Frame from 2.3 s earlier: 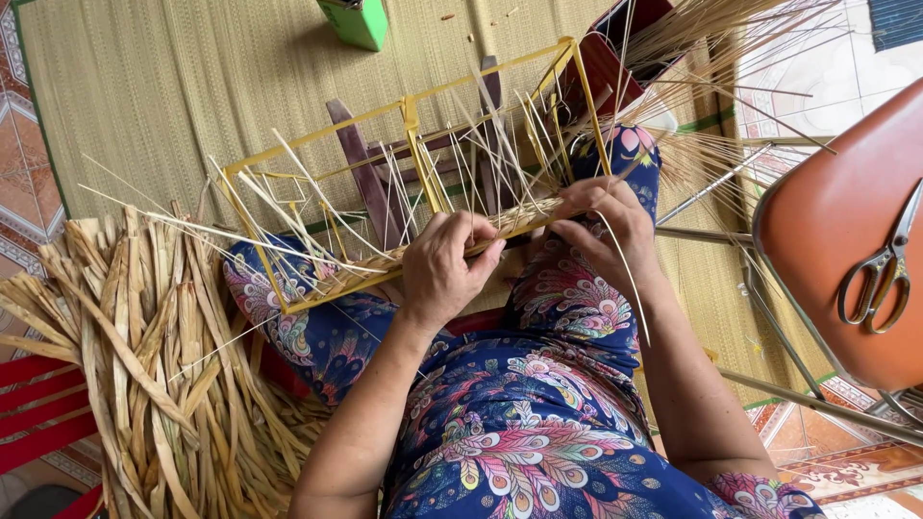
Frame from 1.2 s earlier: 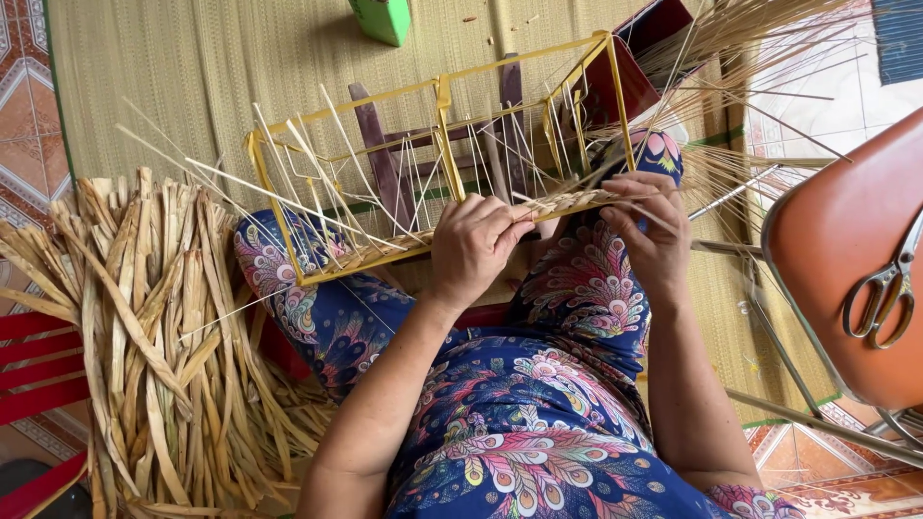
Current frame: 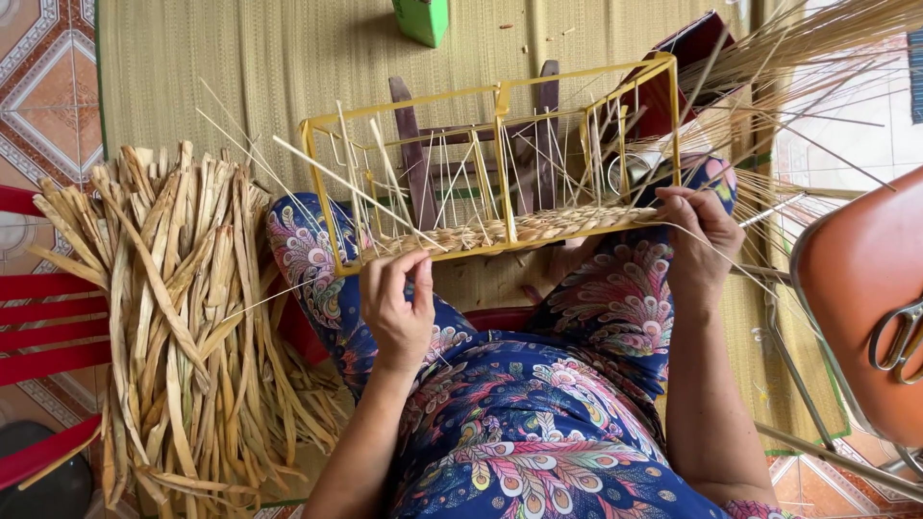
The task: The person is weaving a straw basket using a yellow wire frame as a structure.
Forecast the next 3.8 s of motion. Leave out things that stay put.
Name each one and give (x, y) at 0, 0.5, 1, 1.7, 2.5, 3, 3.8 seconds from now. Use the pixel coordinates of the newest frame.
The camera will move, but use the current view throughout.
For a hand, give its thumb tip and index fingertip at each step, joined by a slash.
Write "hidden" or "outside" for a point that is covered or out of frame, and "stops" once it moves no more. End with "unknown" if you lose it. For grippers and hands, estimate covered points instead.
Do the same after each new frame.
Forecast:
yellow wire basket frame with woven straw: (498, 170) (514, 174) (517, 174) (527, 174) (518, 172) (520, 178) (522, 180)
left hand: (429, 261)/(421, 259) (470, 254)/(457, 253) (395, 264)/(383, 257) (382, 258)/(376, 256) (339, 266)/(344, 243) (336, 233)/(330, 219) (247, 289)/(228, 287)
right hand: (674, 196)/(668, 191) (689, 199)/(683, 193) (695, 199)/(688, 194) (688, 264)/(696, 249) (507, 248)/(496, 240) (511, 251)/(498, 245) (511, 253)/(499, 249)

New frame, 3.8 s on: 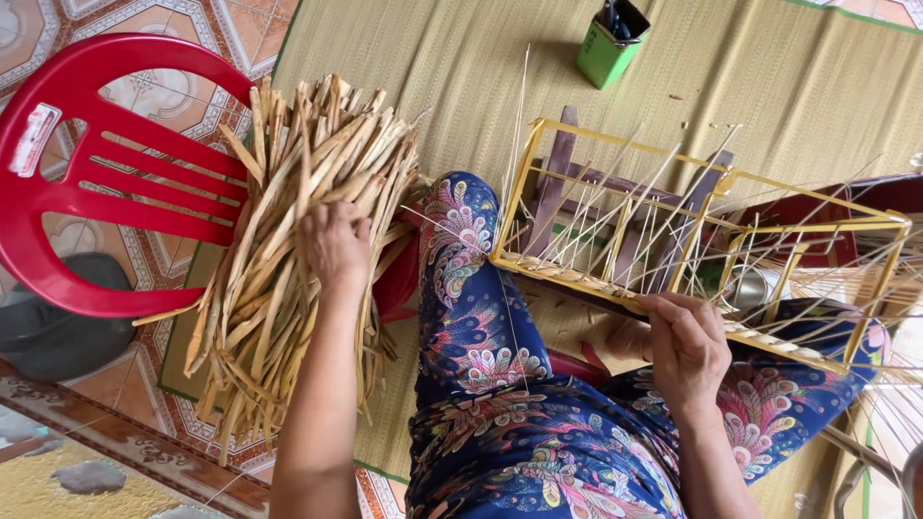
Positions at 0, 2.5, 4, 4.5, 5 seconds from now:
yellow wire basket frame with woven straw: (692, 245) (703, 238) (645, 296) (600, 367) (603, 310)
left hand: (367, 221)/(353, 212) (450, 259)/(452, 277) unknown
right hand: (654, 306)/(648, 297) (852, 450)/(826, 418) (490, 336)/(492, 299) (461, 415)/(473, 413) (475, 372)/(466, 337)

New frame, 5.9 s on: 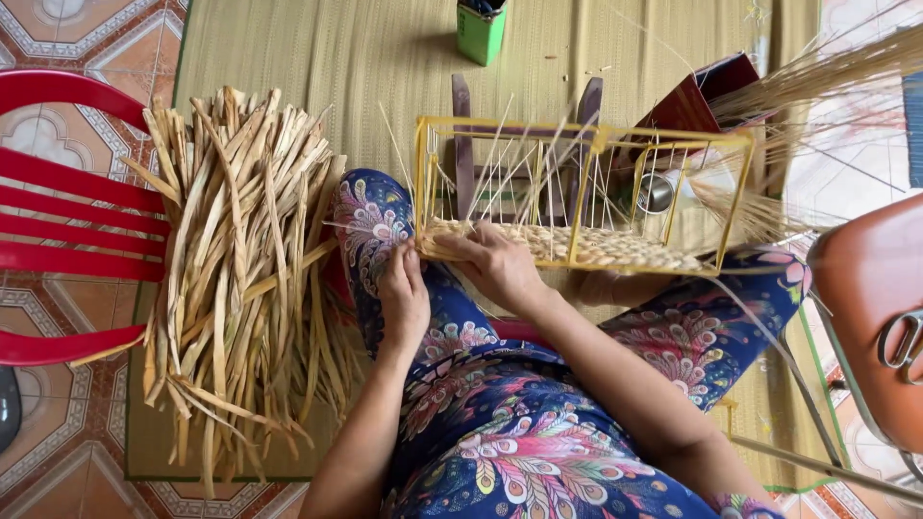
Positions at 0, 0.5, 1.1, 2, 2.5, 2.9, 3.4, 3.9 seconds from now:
yellow wire basket frame with woven straw: (580, 199) (579, 164) (592, 170) (582, 147) (573, 163) (578, 190) (587, 183) (588, 188)
long dried straw strand: (750, 317) hidden hidden hidden hidden hidden (601, 308) (714, 299)
left hand: (409, 253)/(415, 242) (523, 301)/(522, 278) (558, 261)/(551, 233) (584, 285)/(578, 264) (575, 308)/(573, 292) (557, 319)/(559, 305) (413, 249)/(420, 239) (433, 249)/(445, 244)
right hand: (450, 263)/(440, 236) (459, 225)/(450, 194) (485, 231)/(475, 204) (481, 204)/(471, 174) (470, 219)/(459, 188) (476, 246)/(464, 216) (680, 280)/(665, 266) (777, 389)/(778, 364)

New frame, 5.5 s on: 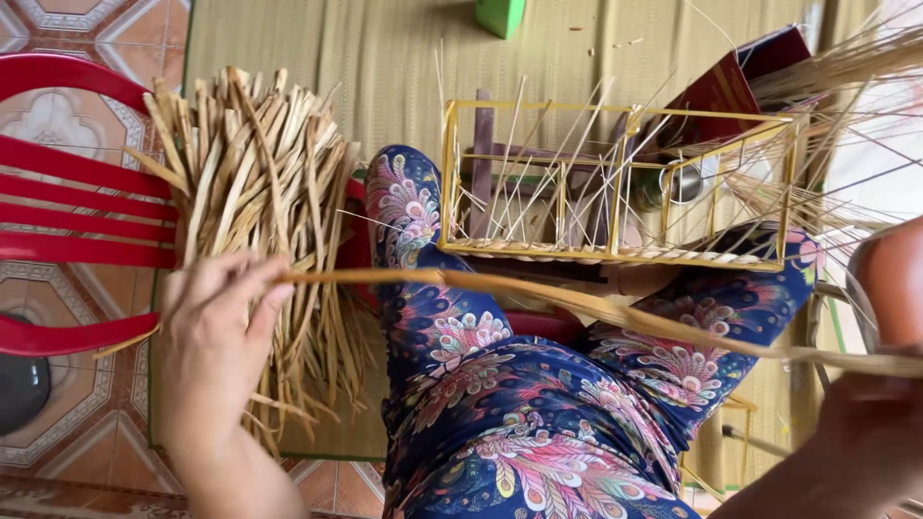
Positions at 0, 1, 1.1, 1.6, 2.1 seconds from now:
long dried straw strand: (577, 300) (506, 278) (502, 266) (500, 278) (520, 285)
left hand: (313, 304)/(313, 278) (597, 325)/(596, 317) (596, 314)/(599, 302) (590, 318)/(577, 308) (590, 332)/(583, 328)
right hand: outside/(918, 388) (616, 323)/(617, 312) (613, 318)/(613, 308) (597, 314)/(601, 309) (613, 311)/(615, 306)

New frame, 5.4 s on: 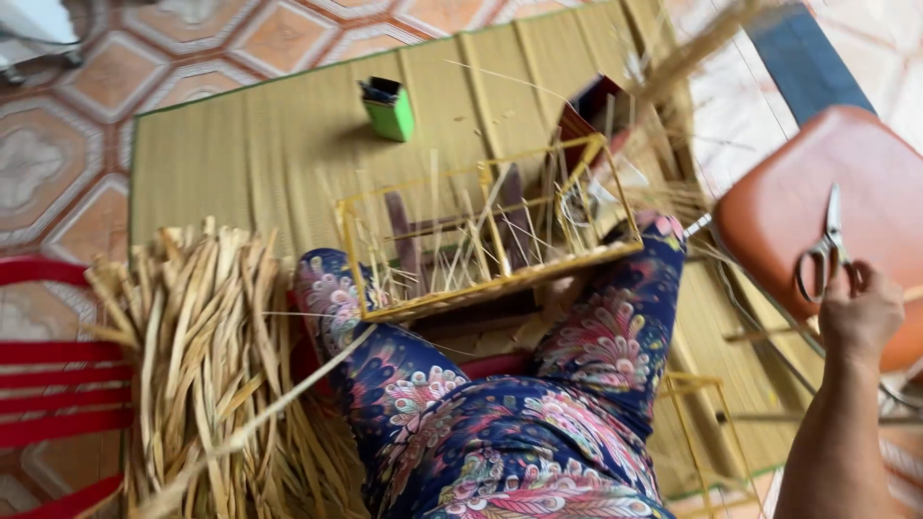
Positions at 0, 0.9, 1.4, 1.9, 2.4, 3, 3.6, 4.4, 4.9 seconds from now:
long dried straw strand: hidden (431, 431) (472, 412) (451, 400) (459, 399) (464, 397) (461, 417) (457, 401) (458, 400)
metal scissors: (831, 242) (743, 274) (520, 332) (474, 392) (457, 399) (463, 399) (470, 384) (453, 406) (457, 400)
right hand: (829, 274)/(840, 269) (691, 304)/(705, 258) (479, 362)/(491, 308) (481, 452)/(480, 344) (461, 449)/(472, 352) (471, 439)/(466, 363) (484, 428)/(455, 380) (463, 449)/(457, 354) (470, 432)/(460, 366)

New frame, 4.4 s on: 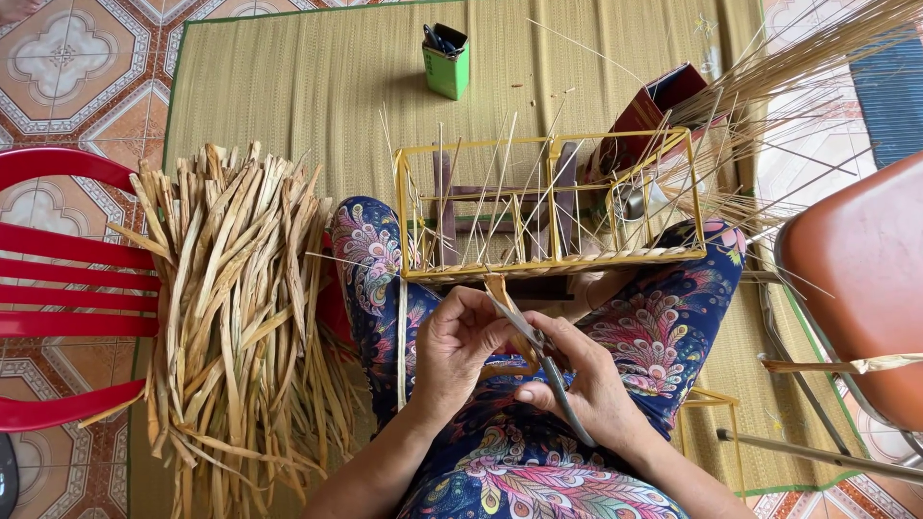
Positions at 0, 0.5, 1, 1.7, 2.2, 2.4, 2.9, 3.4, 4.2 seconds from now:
long dried straw strand: (525, 353) (524, 353) (529, 362) (527, 360) (525, 357) (524, 357) (521, 357) (523, 354) (468, 358)
metal scissors: (538, 346) (536, 346) (548, 324) (549, 343) (546, 346) (546, 344) (543, 346) (542, 343) (895, 277)
left hand: (510, 325)/(505, 311) (513, 330)/(504, 316) (490, 327)/(516, 302) (511, 325)/(513, 310) (510, 322)/(511, 309) (508, 324)/(512, 311) (508, 324)/(513, 312) (511, 324)/(515, 315) (433, 307)/(454, 318)
right hand: (516, 399)/(527, 316) (520, 390)/(522, 330) (541, 376)/(517, 337) (524, 399)/(539, 323) (522, 388)/(546, 324) (519, 397)/(544, 322) (515, 395)/(543, 326) (520, 387)/(535, 325) (855, 284)/(869, 288)

